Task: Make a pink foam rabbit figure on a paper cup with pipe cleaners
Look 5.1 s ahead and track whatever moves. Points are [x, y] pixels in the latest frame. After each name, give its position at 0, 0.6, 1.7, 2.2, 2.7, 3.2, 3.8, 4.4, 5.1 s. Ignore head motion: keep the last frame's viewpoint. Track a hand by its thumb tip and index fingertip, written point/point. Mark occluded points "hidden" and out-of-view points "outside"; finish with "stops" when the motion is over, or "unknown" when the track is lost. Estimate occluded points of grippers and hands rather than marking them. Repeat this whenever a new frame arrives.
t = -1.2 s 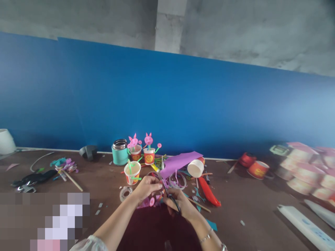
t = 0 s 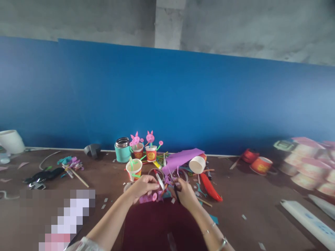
round pink foam rabbit face: [146, 199] [146, 199] [144, 197] [152, 184] [146, 205] [145, 210] stops
white marker with red cap: [161, 182] [161, 182] [161, 182] [161, 182] [161, 182] [157, 185] [158, 184] [152, 184] [153, 184]
left hand: [161, 187]/[158, 191] [145, 194]/[143, 201] [152, 227]/[155, 209] [159, 230]/[159, 210] [137, 191]/[143, 189] [135, 199]/[144, 191] [139, 199]/[149, 197] [141, 197]/[151, 188] [142, 197]/[150, 190]
right hand: [168, 188]/[171, 187] [174, 187]/[174, 179] [151, 196]/[149, 194] [155, 182]/[154, 185] [151, 199]/[150, 198] [171, 190]/[168, 189] [171, 189]/[168, 187] [158, 191]/[152, 191] [161, 186]/[159, 191]

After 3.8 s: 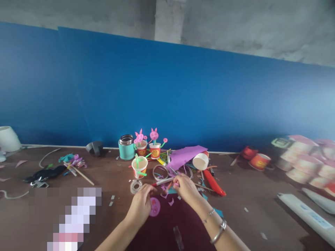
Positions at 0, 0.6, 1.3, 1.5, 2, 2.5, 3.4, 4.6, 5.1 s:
red paper cup with green stems: [140, 167] [140, 167] [140, 167] [140, 167] [140, 167] [140, 167] [140, 167] [153, 165] [160, 165]
white marker with red cap: [164, 181] [159, 181] [160, 181] [160, 181] [159, 176] [157, 174] stops
left hand: [147, 196]/[156, 194] [148, 194]/[157, 185] [149, 193]/[157, 187] [149, 194]/[157, 187] [148, 194]/[156, 187] [149, 191]/[156, 185] [138, 187]/[145, 181] [153, 164]/[148, 156] [151, 155]/[154, 159]
right hand: [177, 186]/[174, 184] [165, 187]/[159, 187] [167, 183]/[165, 188] [165, 184]/[165, 190] [166, 182]/[163, 183] [163, 181]/[164, 185] [164, 184]/[163, 186] [152, 176]/[156, 161] [154, 174]/[160, 162]

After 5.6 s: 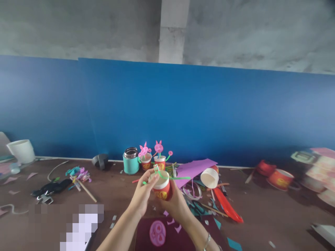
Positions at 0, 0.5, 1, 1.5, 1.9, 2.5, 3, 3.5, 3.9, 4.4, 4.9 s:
red paper cup with green stems: [162, 185] [162, 186] [158, 193] [164, 206] [167, 192] [169, 204] [170, 210] [166, 209] [167, 219] [161, 195] [148, 181]
left hand: [158, 175]/[159, 169] [159, 176]/[159, 168] [158, 174]/[158, 178] [167, 190]/[164, 187] [163, 179]/[161, 180] [166, 183]/[164, 185] [175, 188]/[177, 182] [170, 184]/[172, 181] [177, 192]/[171, 172] [165, 186]/[154, 166] [152, 177]/[141, 164]
right hand: [155, 198]/[160, 180] [154, 198]/[159, 182] [174, 177]/[171, 187] [169, 183]/[165, 185] [176, 174]/[171, 175] [171, 181]/[168, 186] [167, 189]/[176, 200] [166, 191]/[171, 196] [168, 197]/[161, 196] [175, 179]/[172, 170] [172, 201]/[168, 198]

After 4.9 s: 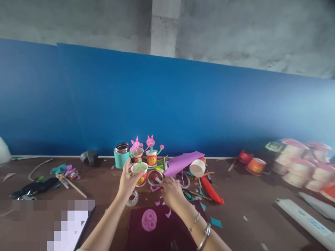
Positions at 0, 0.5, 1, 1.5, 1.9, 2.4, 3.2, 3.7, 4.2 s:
red paper cup with green stems: [140, 174] [140, 177] [136, 179] [136, 179] [138, 179] [142, 177] [147, 173] stops
white marker with red cap: [159, 181] [163, 180] [166, 179] [173, 185] [173, 187] [174, 192] stops
thin white tape roll: [155, 178] [155, 178] [155, 178] [155, 178] [155, 178] [167, 173] [164, 168] [159, 176] [163, 173]
left hand: [143, 170]/[132, 159] [145, 172]/[133, 159] [144, 175]/[140, 162] [137, 166]/[136, 157] [142, 168]/[144, 161] [148, 179]/[153, 171] [144, 177]/[152, 168] [151, 174]/[157, 166] [156, 179]/[163, 168]
right hand: [163, 191]/[159, 188] [164, 188]/[162, 190] [170, 183]/[167, 186] [187, 185]/[181, 182] [168, 182]/[165, 184] [170, 171]/[169, 176] [164, 170]/[165, 175] [163, 178]/[159, 180] [162, 175]/[161, 180]

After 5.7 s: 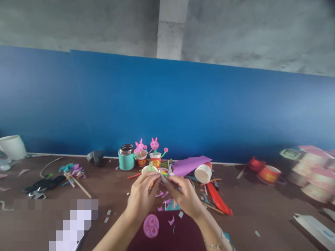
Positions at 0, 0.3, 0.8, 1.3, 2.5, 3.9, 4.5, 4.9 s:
red paper cup with green stems: [150, 176] [150, 176] [150, 176] [150, 176] [150, 176] [152, 186] [160, 200] [161, 199]
thin white tape roll: [164, 179] [164, 181] [170, 200] [164, 183] hidden [188, 185] stops
left hand: [158, 180]/[162, 178] [157, 177]/[159, 181] [164, 188]/[167, 190] [163, 177]/[162, 177] [146, 167]/[147, 167] [154, 171]/[156, 172] [162, 180]/[162, 182] [161, 182]/[160, 182]
right hand: [163, 182]/[158, 183] [166, 183]/[164, 190] [172, 183]/[172, 192] [167, 183]/[164, 182] unknown

